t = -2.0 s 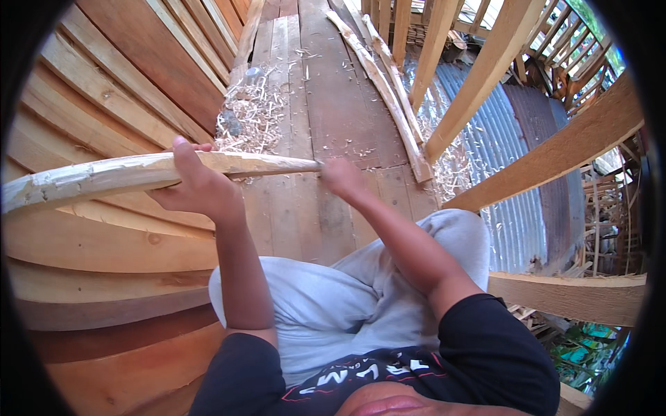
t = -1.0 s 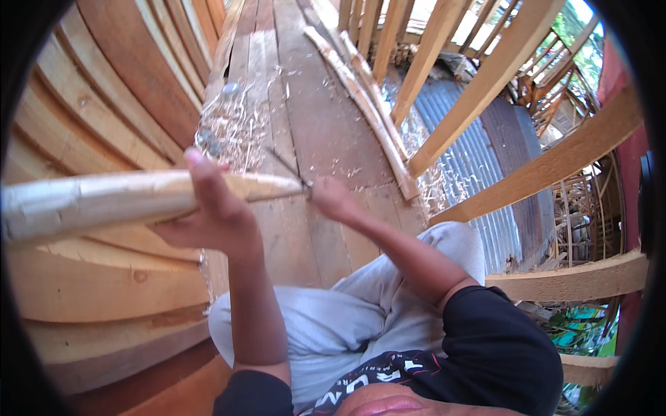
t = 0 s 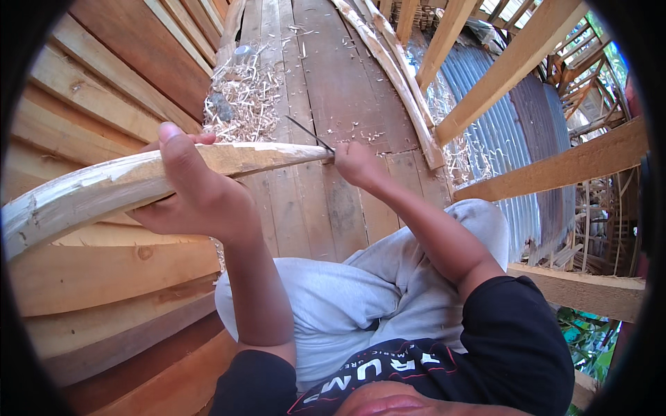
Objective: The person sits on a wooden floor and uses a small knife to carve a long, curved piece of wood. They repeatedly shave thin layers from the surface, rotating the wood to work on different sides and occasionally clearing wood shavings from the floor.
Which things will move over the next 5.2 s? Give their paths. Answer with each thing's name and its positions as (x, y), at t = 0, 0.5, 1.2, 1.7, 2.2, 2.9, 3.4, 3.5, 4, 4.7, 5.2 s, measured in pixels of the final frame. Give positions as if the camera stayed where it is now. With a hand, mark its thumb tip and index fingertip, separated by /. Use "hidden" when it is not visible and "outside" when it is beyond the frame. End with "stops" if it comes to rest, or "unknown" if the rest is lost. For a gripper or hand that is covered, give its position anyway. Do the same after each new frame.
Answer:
long carved wooden plank: (161, 175) (156, 187) (153, 189) (152, 189) (152, 188) (157, 189) (165, 189) (151, 197) (156, 181) (152, 192) (154, 181)
small carving knife: (321, 141) (311, 152) (319, 150) (305, 154) (301, 154) (314, 151) (345, 152) (316, 158) (319, 149) (295, 155) (308, 143)
left hand: (169, 134)/(139, 141) (158, 146)/(141, 142) (162, 144)/(139, 144) (163, 147)/(137, 146) (164, 148)/(134, 152) (170, 142)/(134, 148) (180, 128)/(138, 135) (171, 137)/(129, 144) (164, 143)/(137, 147) (176, 148)/(143, 160) (167, 128)/(124, 151)
right hand: (342, 150)/(347, 166) (328, 144)/(336, 163) (336, 150)/(342, 167) (327, 148)/(337, 167) (326, 145)/(334, 163) (335, 146)/(344, 163) (355, 154)/(361, 164) (334, 150)/(338, 160) (336, 142)/(341, 162) (319, 153)/(326, 166) (332, 146)/(334, 163)

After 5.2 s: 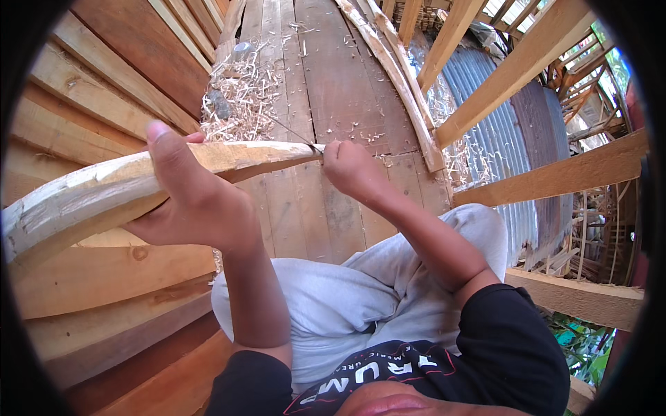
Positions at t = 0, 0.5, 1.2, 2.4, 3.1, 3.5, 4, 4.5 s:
long carved wooden plank: (148, 182) (147, 184) (141, 188) (150, 171) (143, 172) (145, 172) (143, 176) (154, 169)
small carving knife: (308, 142) (324, 147) (307, 144) (340, 146) (307, 141) (314, 140) (305, 139) (340, 143)
left hand: (162, 127)/(117, 150) (152, 132)/(106, 166) (155, 132)/(109, 155) (155, 103)/(112, 145) (153, 118)/(133, 148) (162, 121)/(148, 137) (158, 127)/(143, 145) (171, 120)/(155, 136)
right hand: (332, 147)/(334, 164) (336, 138)/(340, 155) (329, 145)/(329, 160) (344, 146)/(348, 160) (319, 141)/(322, 160) (327, 140)/(330, 159) (325, 134)/(329, 151) (347, 141)/(352, 152)

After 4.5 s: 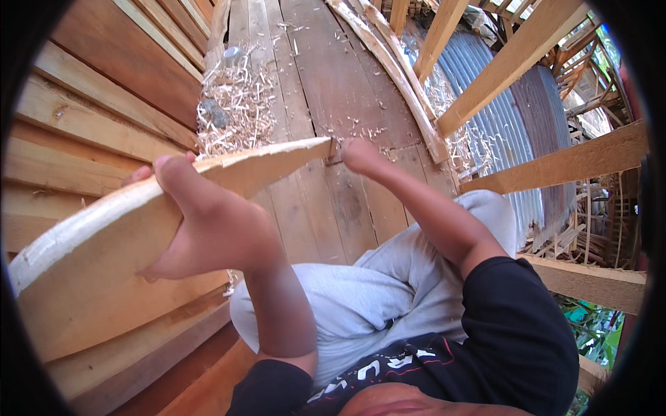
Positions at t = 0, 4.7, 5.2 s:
long carved wooden plank: (154, 210) (119, 379) (125, 224)
small carving knife: (336, 144) (319, 131) (329, 118)
right hand: (343, 141)/(349, 151) (334, 127)/(350, 146) (343, 127)/(349, 149)

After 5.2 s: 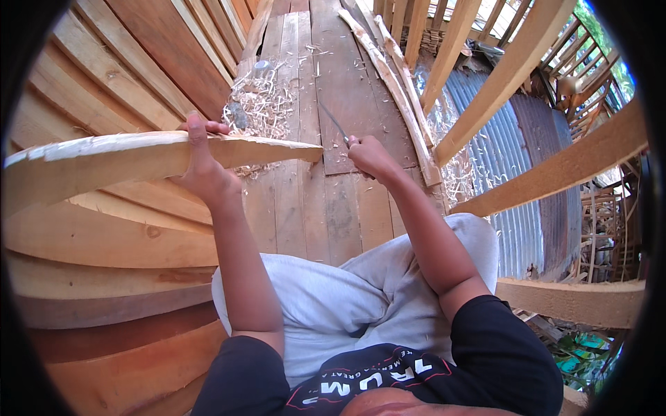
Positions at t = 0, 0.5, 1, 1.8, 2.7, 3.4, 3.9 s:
long carved wooden plank: (156, 156) (186, 146) (185, 146) (188, 146) (177, 148) stops
small carving knife: (340, 129) (326, 130) (330, 124) (336, 116) (348, 155) (362, 157) (358, 152)
left hand: (201, 119)/(198, 122) (203, 126)/(200, 127) (201, 126)/(204, 127) (197, 131)/(200, 133) (215, 294)/(215, 284) (246, 306)/(241, 300) (177, 268)/(148, 244)
right hand: (351, 139)/(354, 159) (339, 145)/(343, 158) (342, 136)/(347, 153) (348, 129)/(354, 147) (354, 160)/(357, 174) (365, 163)/(367, 175) (361, 158)/(365, 173)

